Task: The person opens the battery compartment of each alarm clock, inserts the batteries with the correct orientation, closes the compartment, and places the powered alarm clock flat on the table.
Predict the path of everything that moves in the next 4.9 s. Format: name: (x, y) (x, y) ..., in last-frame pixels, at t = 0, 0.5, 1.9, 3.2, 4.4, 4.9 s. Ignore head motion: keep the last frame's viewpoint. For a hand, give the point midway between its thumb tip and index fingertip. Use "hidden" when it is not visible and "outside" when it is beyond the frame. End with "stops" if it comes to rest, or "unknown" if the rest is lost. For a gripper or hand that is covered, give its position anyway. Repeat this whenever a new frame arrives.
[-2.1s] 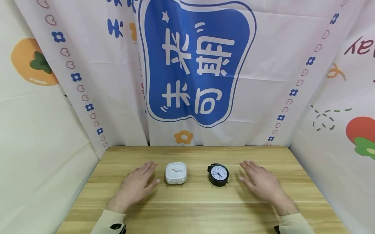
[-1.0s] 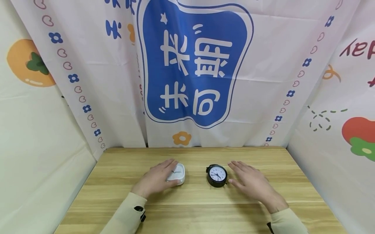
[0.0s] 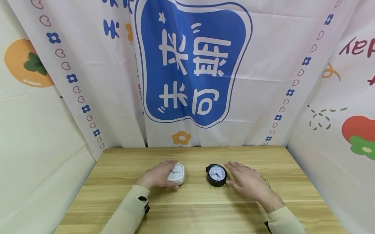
white square alarm clock: (176, 174) (175, 173) (187, 171) (195, 179) (197, 171) (197, 170)
left hand: (173, 173) (171, 173) (183, 171) (191, 178) (185, 169) (185, 168)
right hand: (221, 172) (220, 173) (210, 169) (198, 171) (201, 164) (200, 164)

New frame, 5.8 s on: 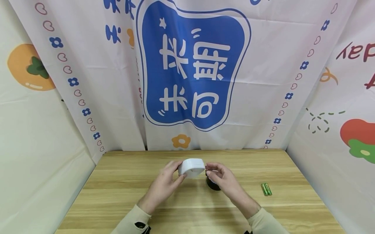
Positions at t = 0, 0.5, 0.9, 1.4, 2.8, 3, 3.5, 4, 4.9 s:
white square alarm clock: (192, 168) (193, 167) (194, 167) (196, 168) (199, 174) (199, 177) (197, 184) (197, 190) (198, 192)
left hand: (181, 169) (182, 168) (183, 168) (186, 172) (191, 180) (190, 177) (187, 174) (188, 176) (188, 181)
right hand: (202, 168) (201, 169) (200, 167) (200, 166) (203, 168) (202, 170) (199, 175) (197, 179) (197, 179)

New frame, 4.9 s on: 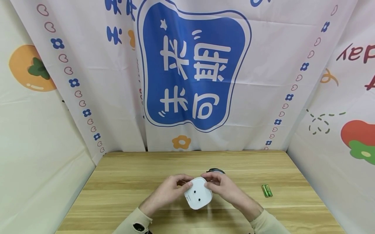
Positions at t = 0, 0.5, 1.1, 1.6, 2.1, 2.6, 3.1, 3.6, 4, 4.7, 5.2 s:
white square alarm clock: (198, 193) (196, 183) (198, 187) (199, 195) (199, 199) (197, 199) (196, 201) (197, 201) (198, 200) (198, 196) (198, 196)
white battery cover: (190, 198) (190, 190) (193, 195) (196, 204) (196, 207) (197, 208) (196, 207) (198, 208) (199, 207) (198, 204) (198, 204)
left hand: (188, 182) (184, 174) (186, 178) (189, 191) (190, 196) (189, 196) (187, 199) (188, 200) (191, 199) (193, 195) (194, 195)
right hand: (197, 180) (199, 176) (200, 177) (199, 182) (198, 187) (198, 189) (197, 189) (197, 191) (195, 196) stops

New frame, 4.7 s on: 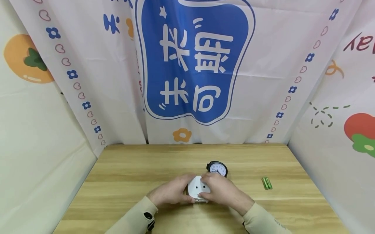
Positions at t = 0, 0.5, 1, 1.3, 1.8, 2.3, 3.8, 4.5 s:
white battery cover: (199, 197) (199, 197) (198, 197) (197, 198) (197, 197) (196, 197) (197, 192) (211, 183)
right hand: (195, 189) (196, 191) (195, 189) (195, 189) (195, 190) (194, 191) (195, 191) (204, 183)

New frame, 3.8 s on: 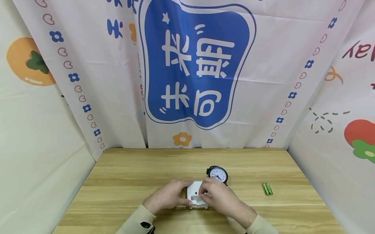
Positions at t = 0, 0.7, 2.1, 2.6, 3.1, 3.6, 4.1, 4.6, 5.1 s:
white battery cover: (197, 197) (211, 188) (232, 189) (233, 191) (233, 193) (233, 193) stops
right hand: (195, 196) (204, 188) (228, 189) (230, 190) (232, 193) (232, 194) (237, 187) (244, 181) (254, 178)

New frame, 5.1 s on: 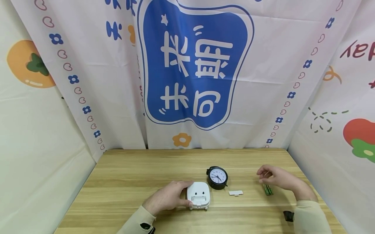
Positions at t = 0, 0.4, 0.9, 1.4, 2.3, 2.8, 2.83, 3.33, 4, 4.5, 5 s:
right hand: (254, 178) (260, 177) (262, 180) (263, 182) (264, 184) (267, 183) stops

